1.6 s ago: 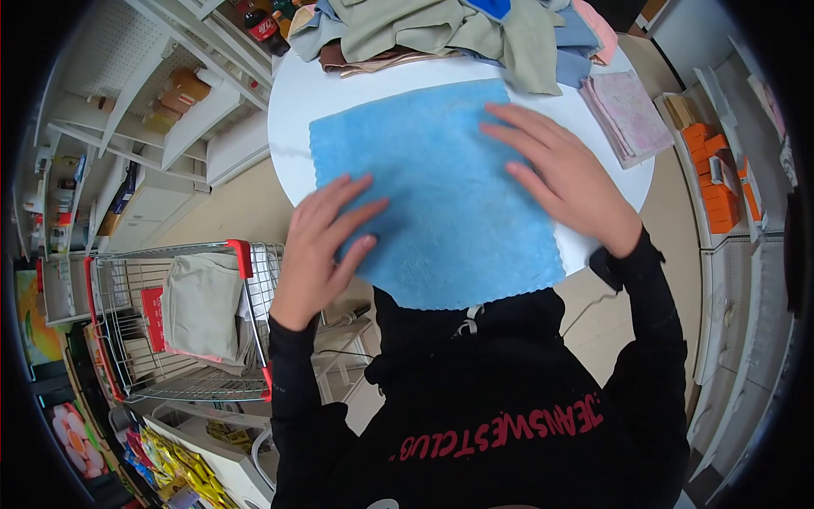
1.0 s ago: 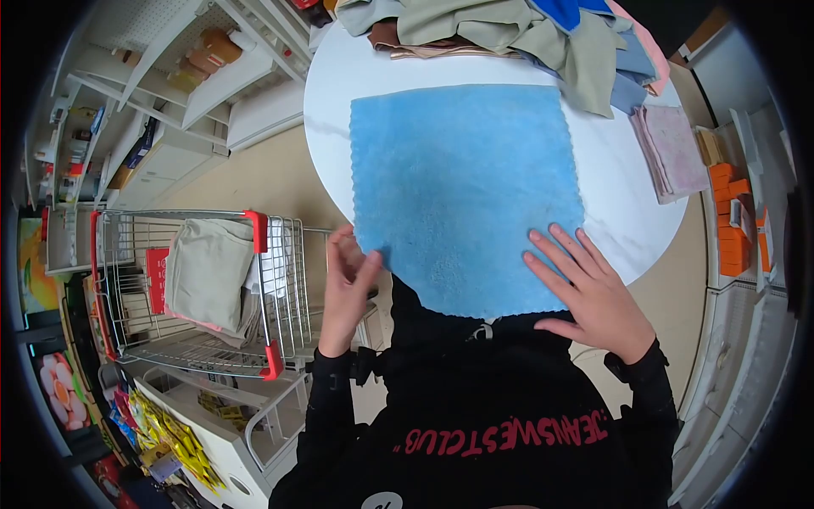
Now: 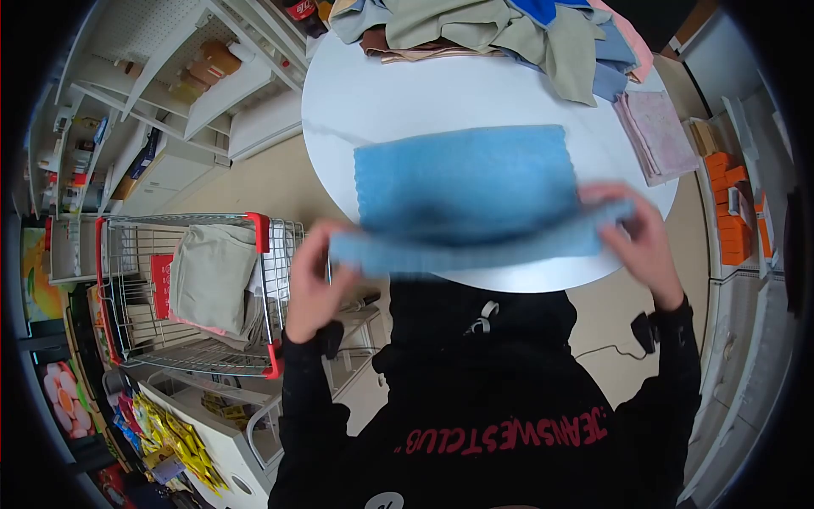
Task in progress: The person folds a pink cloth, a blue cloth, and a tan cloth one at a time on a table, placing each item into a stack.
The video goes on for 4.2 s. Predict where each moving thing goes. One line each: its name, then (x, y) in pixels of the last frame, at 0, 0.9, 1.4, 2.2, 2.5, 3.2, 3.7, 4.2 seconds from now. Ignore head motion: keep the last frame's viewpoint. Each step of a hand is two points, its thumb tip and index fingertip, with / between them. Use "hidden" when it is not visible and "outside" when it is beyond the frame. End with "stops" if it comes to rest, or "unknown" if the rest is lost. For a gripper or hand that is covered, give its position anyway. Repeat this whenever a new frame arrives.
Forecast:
light blue scalloped cloth: (468, 210) (465, 190) (440, 191) (500, 170) (498, 168) (505, 170) (497, 177) (530, 202)
left hand: (369, 260)/(364, 229) (354, 176)/(332, 160) (342, 218)/(316, 203) (459, 234)/(486, 198) (474, 240)/(507, 212) (498, 252)/(531, 220) (484, 269)/(516, 213) (493, 207)/(516, 158)
right hand: (593, 232)/(581, 198) (567, 152)/(558, 108) (556, 241)/(535, 210) (558, 247)/(547, 220) (559, 243)/(553, 221) (573, 188)/(559, 132) (541, 178)/(520, 129) (561, 245)/(550, 171)

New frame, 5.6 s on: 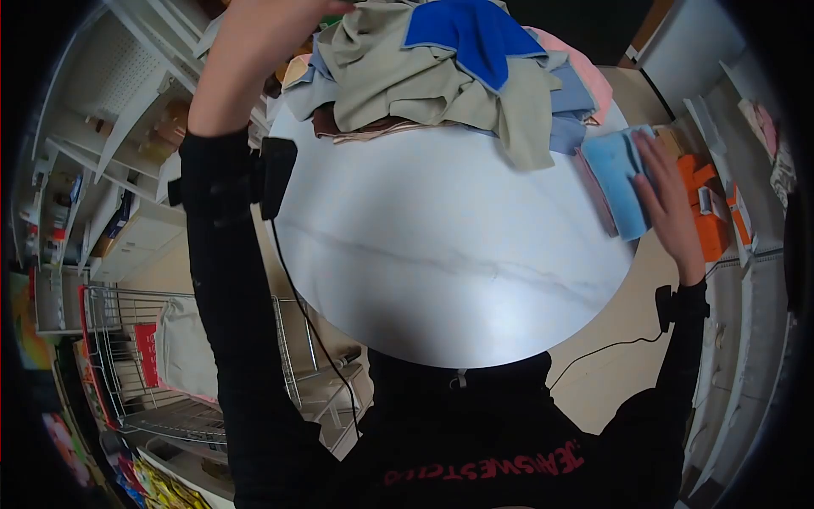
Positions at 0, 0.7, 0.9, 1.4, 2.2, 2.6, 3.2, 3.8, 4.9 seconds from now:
light blue scalloped cloth: (619, 181) (646, 175) stops
royal blue and gray cloth: (473, 36) (465, 25) (461, 1) (387, 25) (419, 163) (423, 172) (409, 169) (436, 179) (423, 176)
left hand: outside (479, 42)/(480, 32) outside outside (326, 138)/(336, 123) (362, 146)/(368, 134) (475, 205)/(473, 172) (470, 199)/(465, 178) (354, 217)/(342, 202)
right hand: (639, 177)/(644, 136) (580, 142)/(572, 74) (490, 66)/outside outside (502, 140)/(496, 132) (479, 148)/(469, 137) (500, 116)/(488, 108) (486, 110)/(490, 107) (482, 140)/(477, 132)

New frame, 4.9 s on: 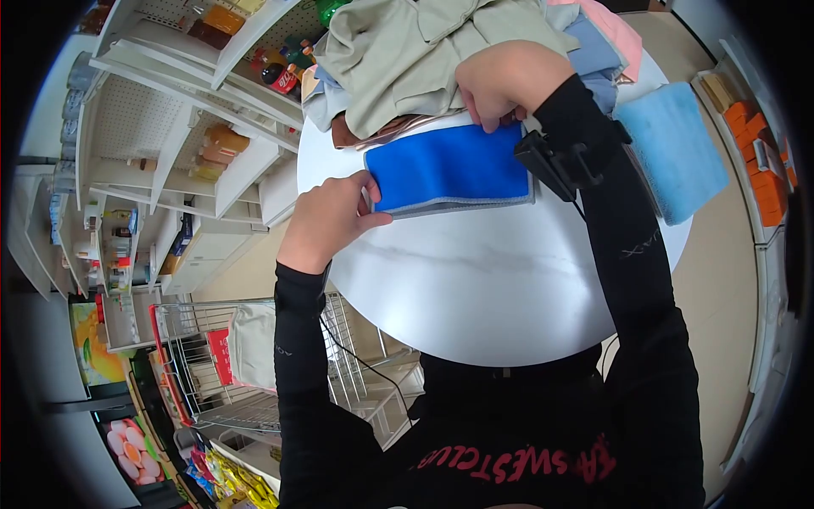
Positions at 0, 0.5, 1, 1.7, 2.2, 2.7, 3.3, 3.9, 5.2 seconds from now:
royal blue and gray cloth: (448, 169) (443, 174) (442, 173) (378, 138) (403, 233) (413, 232) (447, 249) (454, 249) (455, 247)
left hand: (382, 222)/(369, 209) (377, 229)/(368, 221) (385, 174)/(361, 166) (321, 169)/(315, 153) (379, 288)/(380, 267) (396, 281)/(389, 247) (371, 232)/(362, 208) (443, 308)/(447, 287) (522, 319)/(509, 294)
right hand: (499, 123)/(493, 114) (498, 140)/(488, 123) (487, 153)/(487, 137) (329, 99)/(335, 78) (434, 225)/(430, 207) (412, 192)/(418, 189) (440, 172)/(427, 180) (438, 162)/(447, 162) (426, 159)/(448, 162)

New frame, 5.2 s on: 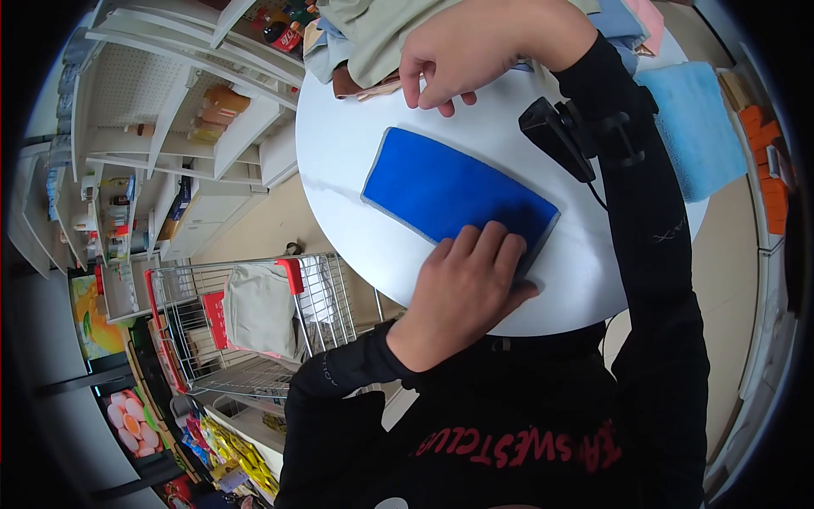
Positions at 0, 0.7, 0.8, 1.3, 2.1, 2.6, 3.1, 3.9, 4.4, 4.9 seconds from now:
royal blue and gray cloth: (460, 201) (418, 181) (420, 181) (423, 185) (391, 158) (662, 36) (705, 115) stops
large tan cloth: (378, 32) (378, 32) (378, 32) (378, 32) (378, 32) (378, 32) (378, 32) (378, 32) (378, 32) outside
left hand: (528, 285)/(516, 256) (372, 182)/(366, 177) (372, 184)/(364, 179) (402, 176)/(380, 152) (343, 139)/(342, 121) unknown
right hand: (433, 101)/(456, 108) (454, 84)/(470, 97) (455, 86)/(469, 100) (443, 166)/(450, 140) (390, 120)/(382, 108) (415, 33)/(392, 48) (422, 83)/(400, 91) (401, 114)/(383, 126) stops

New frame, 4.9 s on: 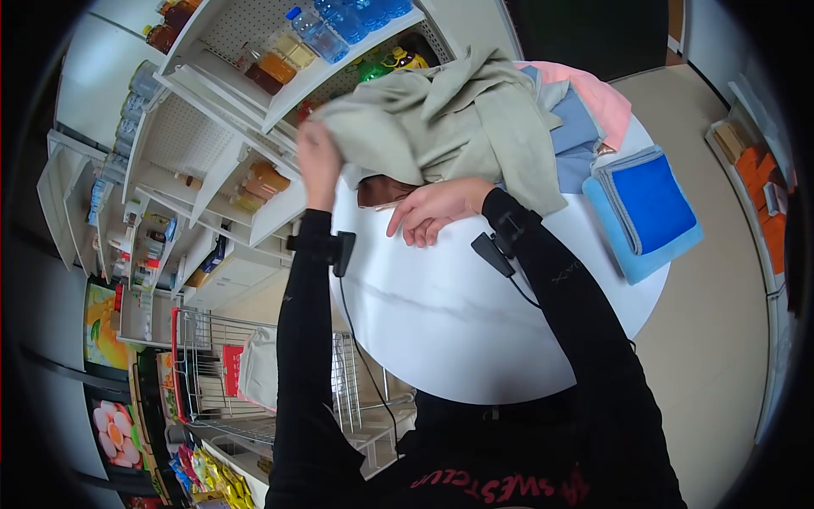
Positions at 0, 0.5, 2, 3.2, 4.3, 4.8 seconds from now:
large tan cloth: (426, 125) (294, 194) (214, 327) (142, 316) (56, 206) (369, 330)
left hand: (325, 124)/(327, 127) (141, 232)/(141, 210) (94, 261)/(85, 234) (72, 333)/(56, 291) unknown
right hand: (405, 229)/(392, 236) (388, 141)/(354, 155) (168, 305)/(140, 267) unknown

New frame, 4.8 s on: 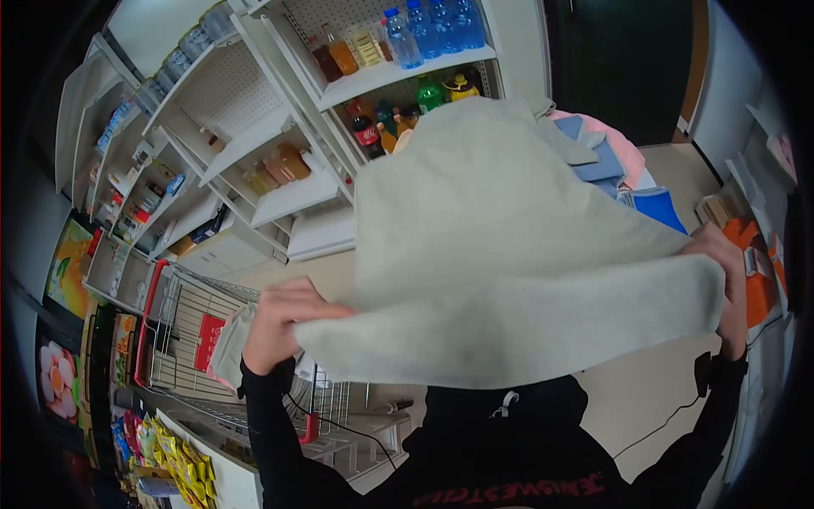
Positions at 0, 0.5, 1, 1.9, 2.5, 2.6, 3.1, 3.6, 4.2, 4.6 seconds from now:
large tan cloth: (490, 255) (499, 256) (489, 287) (493, 269) (487, 251) (484, 251) (490, 252) (489, 253) (484, 251) (471, 221)
left hand: (327, 324)/(339, 303) (378, 335)/(373, 334) (364, 379)/(384, 363) (392, 251)/(388, 242) (414, 234)/(406, 225) (404, 229)/(397, 218) (402, 225)/(385, 219) (431, 240)/(420, 227) (386, 230)/(374, 228) (357, 177)/(353, 181)
right hand: (694, 282)/(692, 259) (684, 299)/(681, 295) (693, 309)/(678, 303) (611, 165)/(603, 168) (578, 191)/(572, 193) (577, 193)/(571, 194) (578, 197)/(572, 196) (577, 200)/(570, 198) (576, 194)/(570, 192) (557, 103)/(552, 109)

